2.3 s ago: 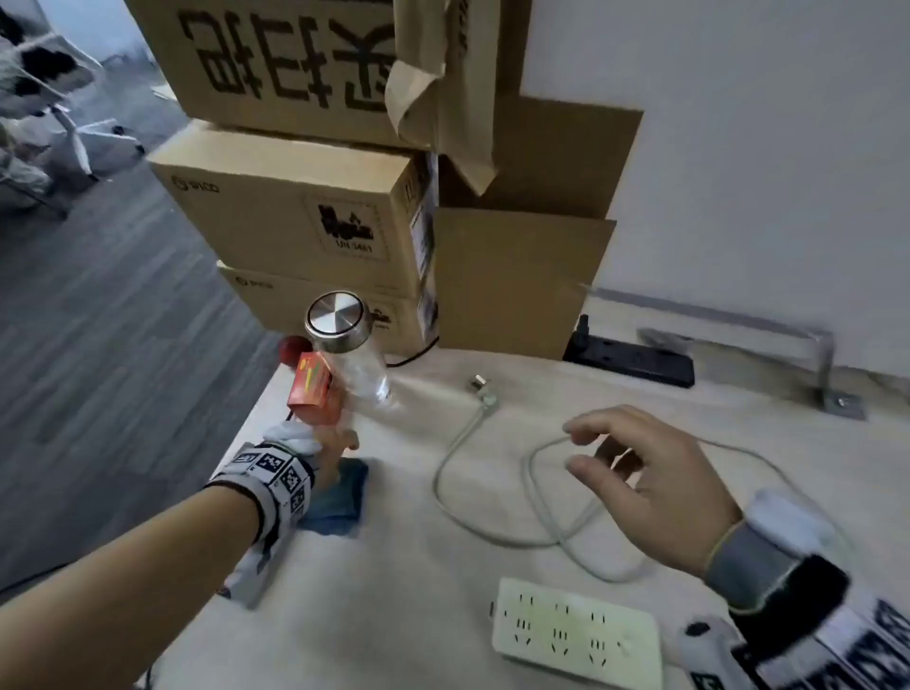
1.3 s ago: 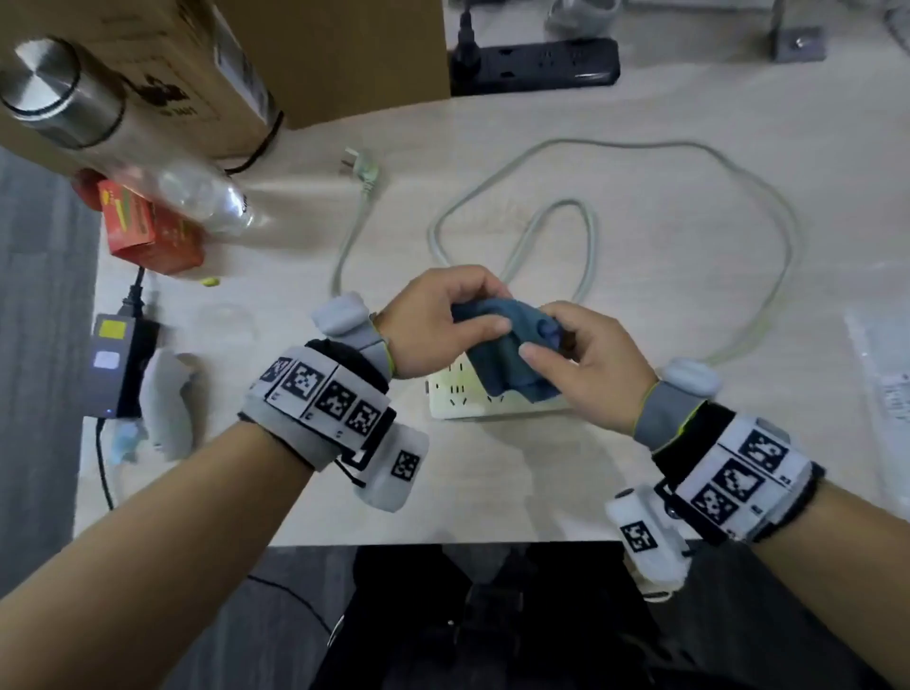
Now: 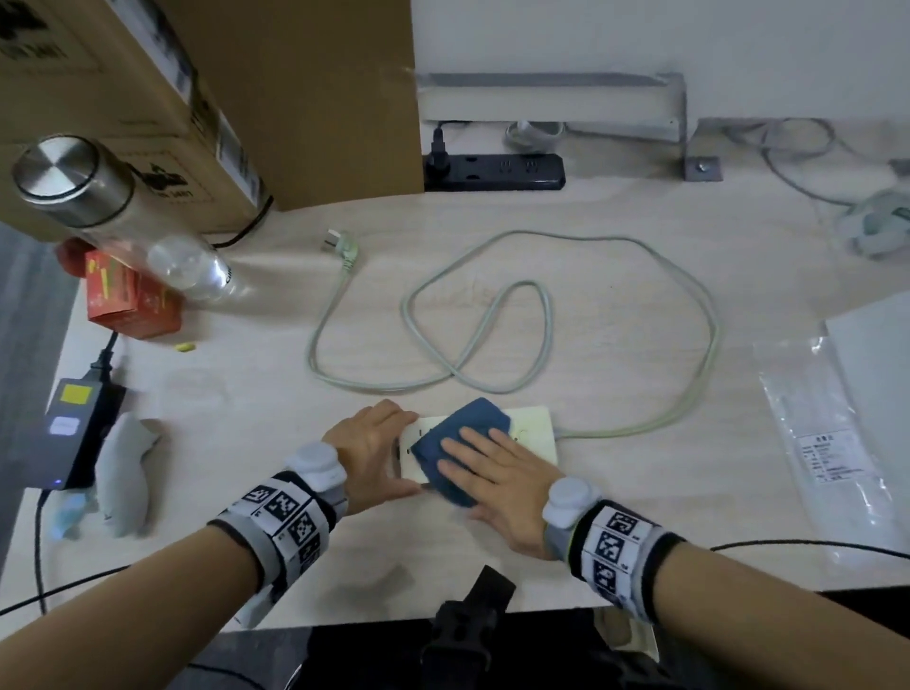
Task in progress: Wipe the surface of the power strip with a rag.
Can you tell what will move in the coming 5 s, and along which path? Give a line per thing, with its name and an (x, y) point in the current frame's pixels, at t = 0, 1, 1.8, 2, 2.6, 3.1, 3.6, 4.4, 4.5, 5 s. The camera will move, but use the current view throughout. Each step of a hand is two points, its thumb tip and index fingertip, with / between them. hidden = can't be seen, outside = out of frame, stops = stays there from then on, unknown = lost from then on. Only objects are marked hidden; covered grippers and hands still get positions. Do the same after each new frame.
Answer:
blue rag: (458, 447) (469, 441) (435, 446) (524, 448) (520, 448) (469, 446) (434, 439) (437, 439) (499, 440) (433, 437)
right hand: (471, 506)/(451, 462) (473, 509)/(454, 460) (437, 515)/(423, 459) (536, 507)/(509, 448) (533, 499)/(505, 448) (489, 493)/(458, 464) (436, 492)/(400, 465) (451, 493)/(424, 463) (514, 486)/(484, 457) (427, 515)/(402, 469)

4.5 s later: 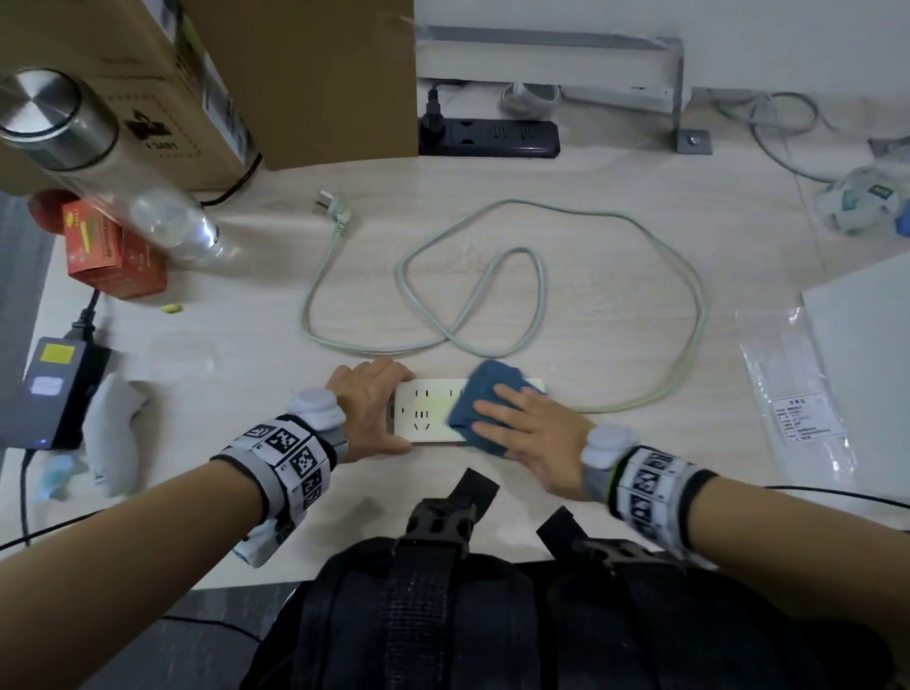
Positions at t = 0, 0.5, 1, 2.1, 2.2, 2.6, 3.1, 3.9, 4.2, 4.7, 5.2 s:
blue rag: (492, 404) (427, 403) (472, 403) (525, 363) (527, 361) (488, 377) (507, 376) (515, 392) (511, 393) (514, 400) (439, 402)
white power strip with cable: (466, 410) (476, 405) (466, 410) (471, 380) (474, 381) (459, 376) (462, 377) (472, 402) (466, 402) (470, 403) (479, 400)
left hand: (414, 447)/(411, 383) (414, 440)/(409, 388) (412, 445)/(412, 385) (416, 404)/(419, 370) (415, 396)/(420, 372) (416, 392)/(421, 369) (416, 392)/(417, 362) (421, 443)/(414, 366) (421, 439)/(416, 368) (418, 443)/(416, 372) (419, 440)/(419, 382)
right hand: (508, 446)/(479, 419) (423, 475)/(399, 430) (474, 453)/(449, 421) (536, 372)/(523, 355) (542, 359)/(525, 349) (520, 405)/(505, 369) (553, 394)/(527, 370) (546, 410)/(533, 386) (518, 455)/(500, 414) (532, 440)/(508, 412) (452, 458)/(433, 421)

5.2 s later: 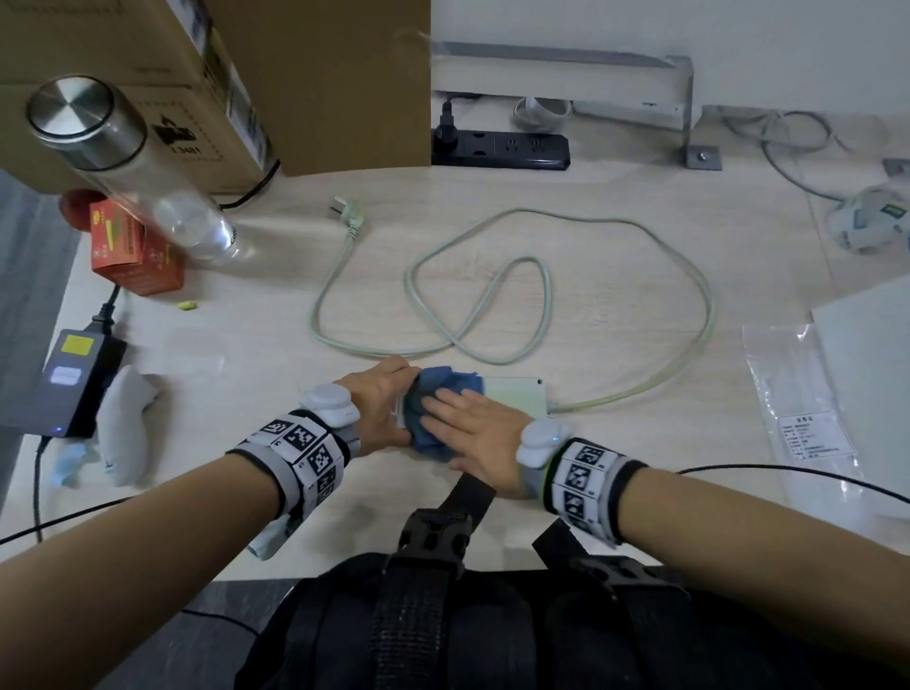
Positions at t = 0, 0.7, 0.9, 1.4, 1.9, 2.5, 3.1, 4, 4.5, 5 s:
blue rag: (441, 405) (491, 401) (523, 398) (510, 401) (508, 411) (508, 406) (515, 406) (443, 398) (532, 402) (520, 384)
white power strip with cable: (481, 404) (464, 406) (469, 407) (472, 407) (465, 407) (468, 406) (470, 407) (479, 403) (477, 409) (463, 390)
left hand: (420, 442)/(422, 384) (420, 442)/(419, 373) (420, 442)/(420, 371) (421, 441)/(421, 370) (421, 440)/(422, 372) (420, 440)/(420, 370) (418, 444)/(419, 375) (422, 444)/(418, 386) (421, 450)/(419, 374) (414, 411)/(412, 366)
right hand: (452, 461)/(435, 424) (504, 456)/(478, 405) (540, 460)/(515, 409) (534, 448)/(501, 413) (531, 358)/(516, 349) (523, 473)/(491, 423) (528, 471)/(498, 414) (447, 451)/(426, 419) (558, 465)/(530, 426) (545, 395)/(524, 374)

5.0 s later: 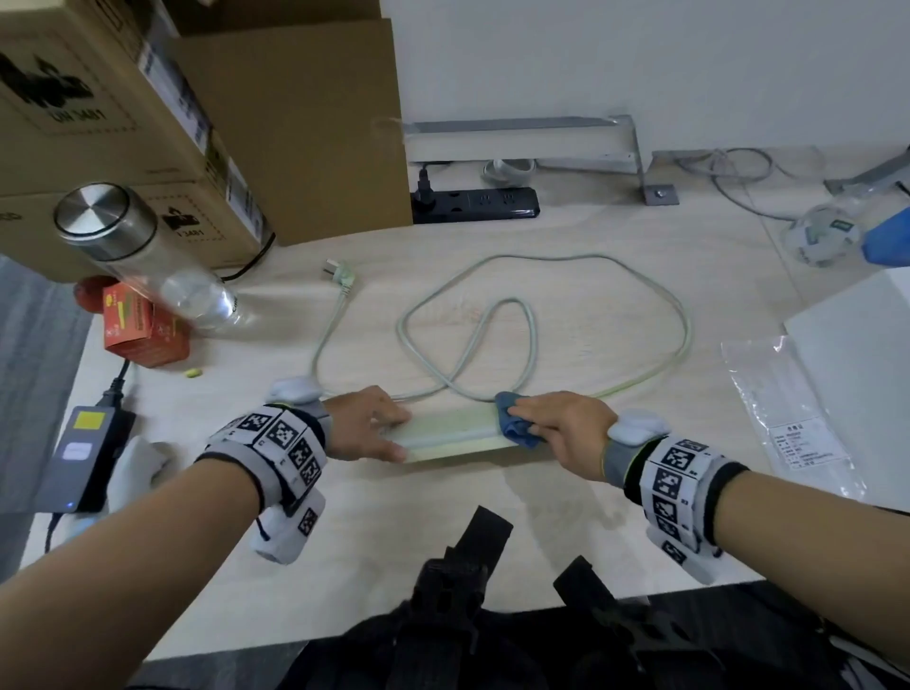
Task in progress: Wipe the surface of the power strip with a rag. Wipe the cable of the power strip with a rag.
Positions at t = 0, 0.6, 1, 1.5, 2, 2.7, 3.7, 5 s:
blue rag: (515, 418) (512, 408) (509, 437) (458, 444) (443, 442) (507, 424) (409, 414) (511, 404)
white power strip with cable: (461, 430) (469, 455) (469, 448) (464, 446) (473, 447) (460, 442) (470, 411) (456, 422)
left hand: (414, 455)/(410, 411) (426, 518)/(430, 423) (423, 481)/(430, 401) (422, 482)/(426, 394) (425, 483)/(425, 391) (420, 465)/(424, 418) (406, 426)/(397, 426) (414, 437)/(417, 409)
right hand: (540, 426)/(517, 408) (533, 408)/(512, 406) (524, 487)/(505, 449) (473, 503)/(450, 460) (452, 504)/(433, 464) (515, 443)/(506, 426) (429, 449)/(404, 423) (544, 425)/(523, 406)

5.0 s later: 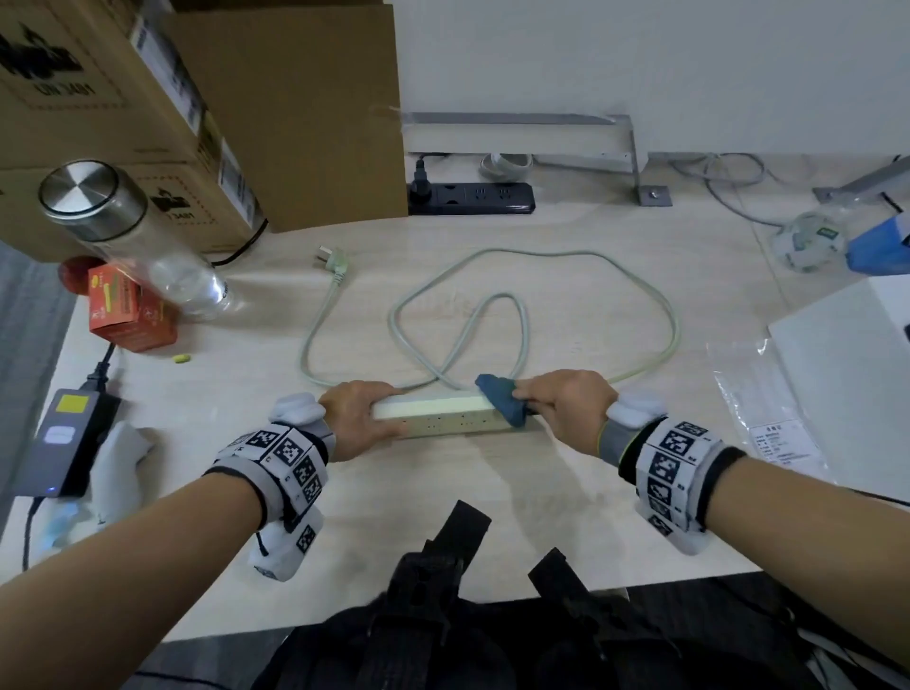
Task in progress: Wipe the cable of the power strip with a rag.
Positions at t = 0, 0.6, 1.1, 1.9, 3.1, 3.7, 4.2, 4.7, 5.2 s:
blue rag: (502, 398) (566, 375) (594, 373) (575, 295) (570, 252) (604, 261) (579, 257) (584, 279) (545, 285)
white power strip with cable: (446, 414) (450, 417) (463, 393) (520, 355) (483, 352) (459, 340) (472, 336) (478, 350) (485, 334)
left hand: (404, 428)/(408, 400) (455, 450)/(451, 376) (488, 418)/(460, 361) (561, 389)/(521, 329) (546, 349)/(507, 309) (512, 331)/(469, 325) (530, 343)/(480, 325) (525, 361)/(485, 342) (536, 332)/(493, 316)
right hand: (534, 420)/(514, 400) (587, 378)/(573, 372) (622, 361)/(612, 359) (606, 261)/(581, 270) (600, 218)/(581, 226) (614, 208)/(636, 231) (591, 197)/(604, 233) (589, 216)/(600, 239) (564, 229)/(571, 269)

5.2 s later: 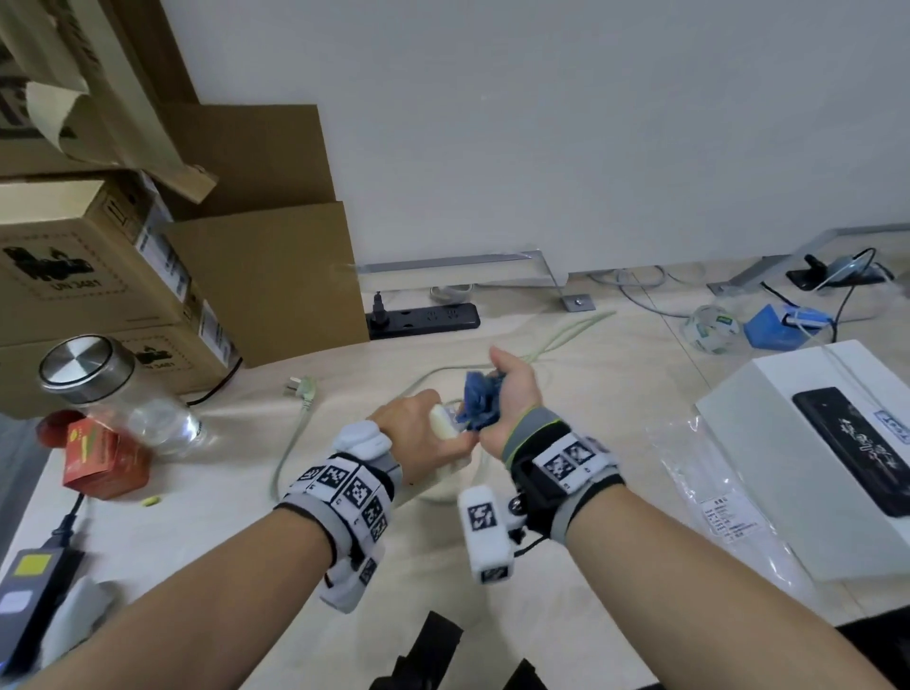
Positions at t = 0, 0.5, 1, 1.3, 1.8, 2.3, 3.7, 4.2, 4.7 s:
blue rag: (479, 400) (545, 395) (506, 391) (498, 417) (558, 375) (500, 426) (504, 438) (529, 426) (496, 458)
white power strip with cable: (434, 448) (389, 512) (432, 467) (452, 450) (419, 498) (457, 453) (443, 493) (422, 561) (452, 491)
left hand: (476, 442)/(440, 430) (442, 537)/(427, 507) (470, 471)/(440, 462) (491, 442)/(458, 438) (454, 504)/(427, 491) (494, 456)/(462, 453) (478, 506)/(448, 489) (452, 570)/(433, 557) (492, 482)/(462, 482)
right hand: (489, 353)/(497, 386) (541, 351)/(543, 367) (530, 352)/(514, 376) (501, 362)/(505, 386) (571, 332)/(569, 356) (498, 362)/(497, 386) (504, 383)/(505, 402) (531, 378)/(531, 408) (492, 397)/(493, 424)

